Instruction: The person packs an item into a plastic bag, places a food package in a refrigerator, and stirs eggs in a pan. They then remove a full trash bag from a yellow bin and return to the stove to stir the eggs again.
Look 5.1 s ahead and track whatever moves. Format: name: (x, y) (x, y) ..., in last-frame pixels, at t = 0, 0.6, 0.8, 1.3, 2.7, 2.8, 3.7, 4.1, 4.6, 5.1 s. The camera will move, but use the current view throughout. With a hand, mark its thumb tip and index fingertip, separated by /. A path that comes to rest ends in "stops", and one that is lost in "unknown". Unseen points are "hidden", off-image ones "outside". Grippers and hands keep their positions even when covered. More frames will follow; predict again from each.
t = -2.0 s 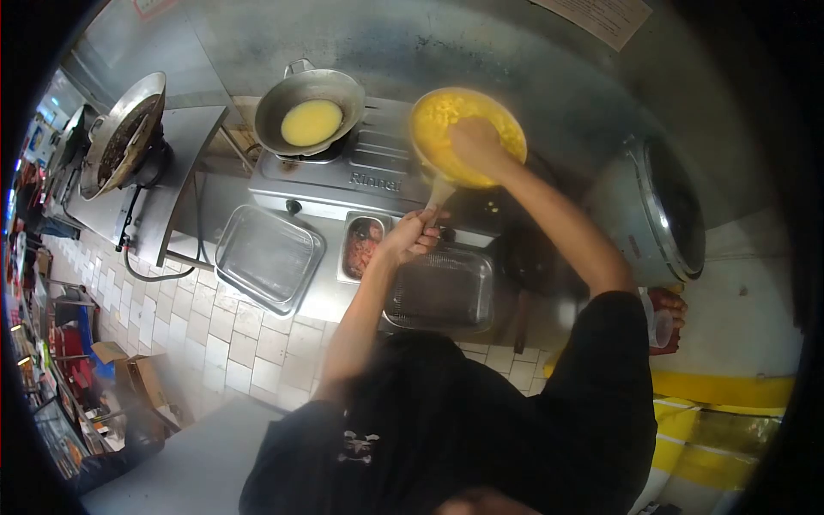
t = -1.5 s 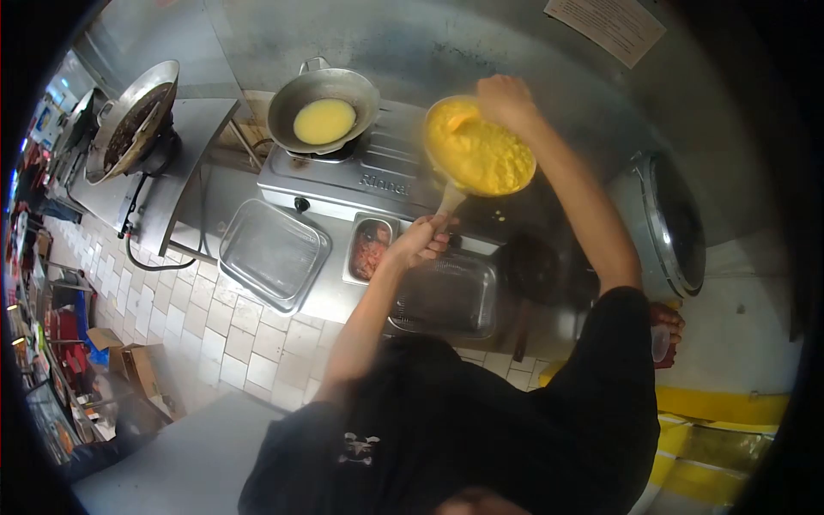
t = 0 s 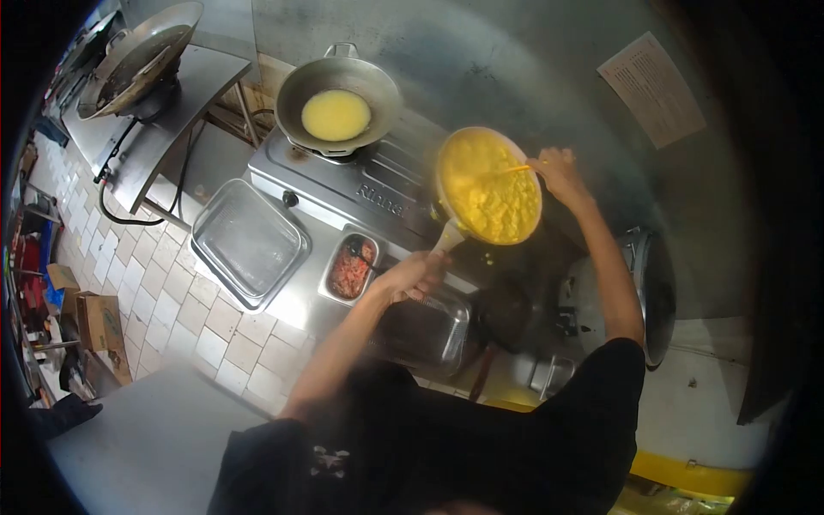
orange-yellow spatula: (510, 170) (480, 136) (497, 153) (510, 194) (517, 194) (513, 197) (534, 182) (508, 222) (450, 246) (455, 241)
left hand: (442, 251)/(450, 263) (442, 251)/(450, 263) (440, 251)/(450, 263) (440, 252)/(449, 264) (441, 252)/(450, 265) (441, 252)/(451, 265) (440, 251)/(451, 265) (436, 246)/(453, 265) (436, 249)/(448, 258) (363, 266)/(374, 278)
right hand: (540, 168)/(532, 162) (511, 126)/(501, 123) (519, 144)/(506, 145) (548, 192)/(545, 192) (551, 209)/(545, 199) (545, 214)/(538, 202) (563, 201)/(563, 197) (514, 257)/(519, 242) (434, 262)/(447, 264) (469, 330)/(476, 331)

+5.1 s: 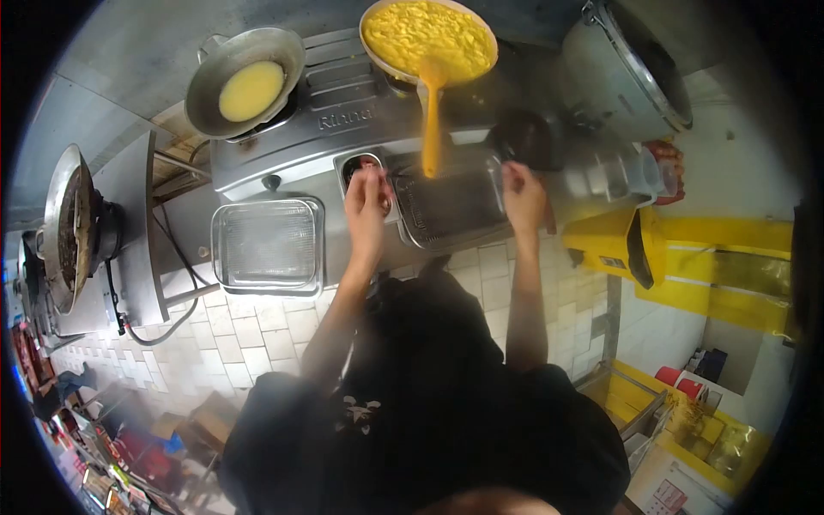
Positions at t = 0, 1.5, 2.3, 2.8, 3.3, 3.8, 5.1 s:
yellow bin lid: (599, 242) (599, 242) (599, 242) (656, 236) (652, 239) (653, 233) (697, 234)
black trash bag: (640, 251) (640, 251) (647, 259) (653, 255) (634, 262) (637, 250) (696, 263)
left hand: (371, 177)/(389, 180) (618, 243)/(611, 243) (646, 227)/(637, 231) (653, 225)/(645, 219) (631, 245)/(634, 224) (615, 248)/(614, 231) (698, 255)/(703, 249)
right hand: (505, 168)/(512, 166) (635, 308)/(630, 306) (656, 281)/(654, 283) (665, 283)/(661, 283) (640, 289)/(654, 288) (659, 263)/(663, 259) (714, 286)/(717, 292)

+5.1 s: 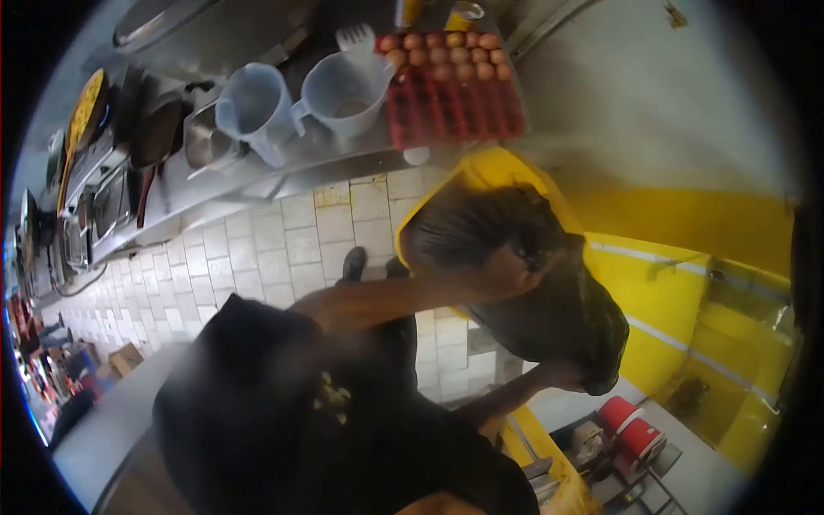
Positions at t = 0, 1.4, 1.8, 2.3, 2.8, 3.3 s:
black trash bag: (528, 283) (526, 324) (525, 348) (526, 331) (532, 400) (568, 406)
left hand: (531, 262)/(549, 248) (503, 244)/(509, 238) (560, 287)/(558, 278) (600, 270)/(594, 253) (706, 394)/(702, 346) (720, 467)/(733, 424)
right hand: (596, 351)/(612, 364) (558, 388)/(570, 383) (605, 419)/(617, 415) (638, 394)/(645, 391) (664, 493)/(668, 482) outside/(674, 509)

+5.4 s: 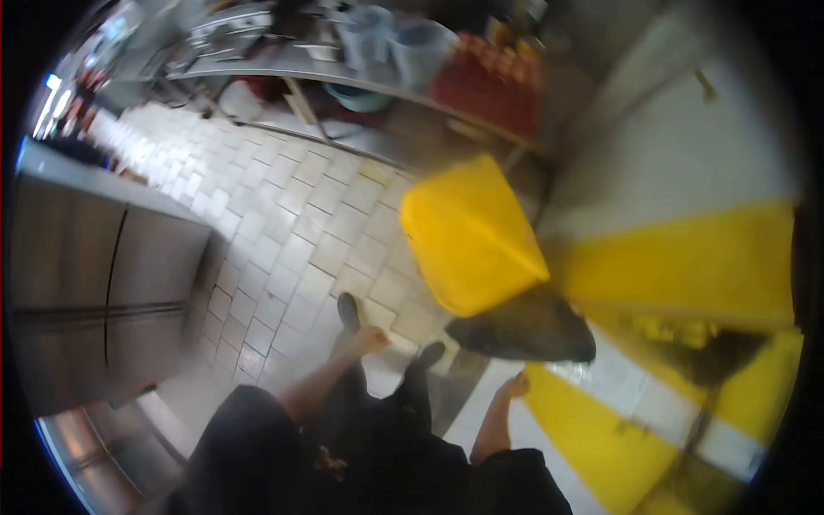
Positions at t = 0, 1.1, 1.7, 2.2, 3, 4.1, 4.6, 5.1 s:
orange-yellow spatula: (228, 2) (228, 2) (232, 4) outside outside outside outside outside
left hand: (390, 341)/(382, 341) (194, 230)/(204, 233) (165, 144)/(175, 150) (213, 10)/(221, 13) (229, 2)/(235, 7) stops
right hand: (524, 369)/(523, 372) (245, 168)/(252, 173) (229, 3)/(241, 5) outside outside outside outside outside

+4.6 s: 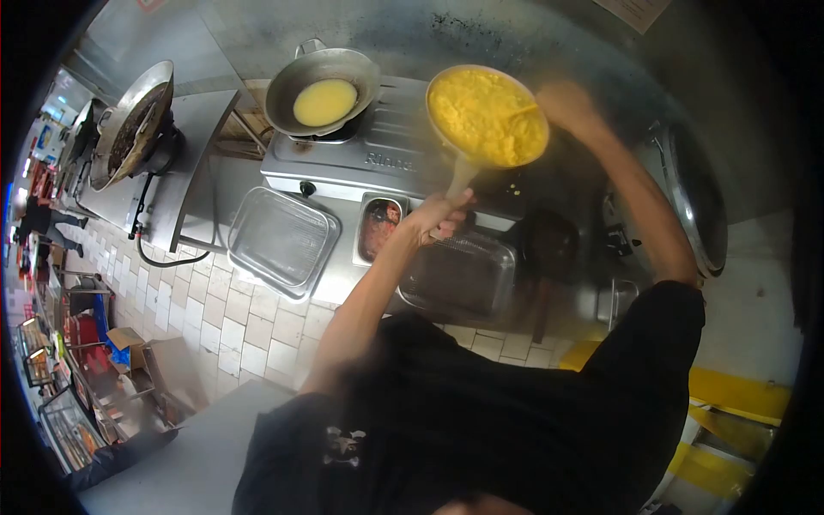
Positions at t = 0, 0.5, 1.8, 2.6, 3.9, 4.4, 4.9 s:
orange-yellow spatula: (521, 112) (534, 146) (534, 112) (503, 124) (509, 104) (530, 85) (523, 87)
right hand: (549, 106)/(551, 105) (553, 128)/(554, 124) (551, 104)/(558, 106) (536, 77)/(540, 69) (550, 110)/(543, 99) (560, 86)/(558, 82) (533, 82)/(524, 81)

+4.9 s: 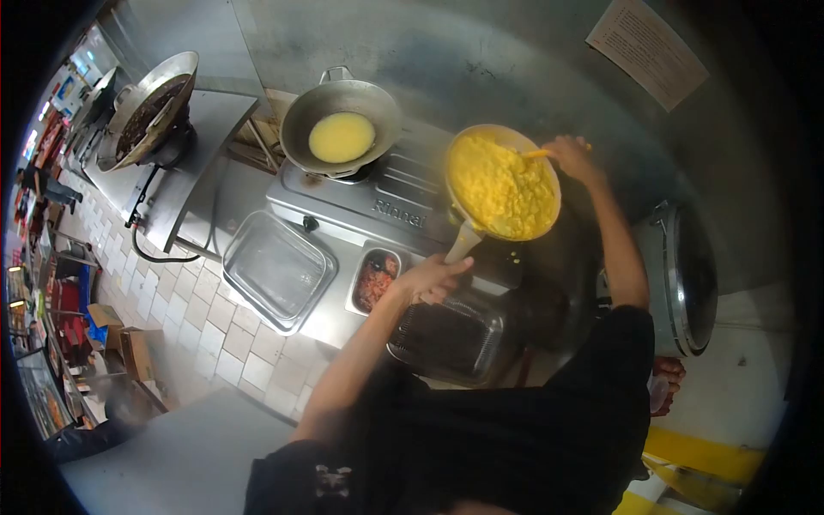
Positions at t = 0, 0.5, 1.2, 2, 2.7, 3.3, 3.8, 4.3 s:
orange-yellow spatula: (541, 153) (547, 142) (531, 164) (496, 127) (496, 176) (531, 163) (477, 182) (528, 196)
right hand: (552, 152)/(543, 149) (586, 149)/(573, 138) (559, 157)/(539, 154) (495, 135)/(484, 134) (528, 167)/(529, 168) (556, 154)/(558, 154) (496, 191)/(499, 193) (569, 197)/(571, 194)

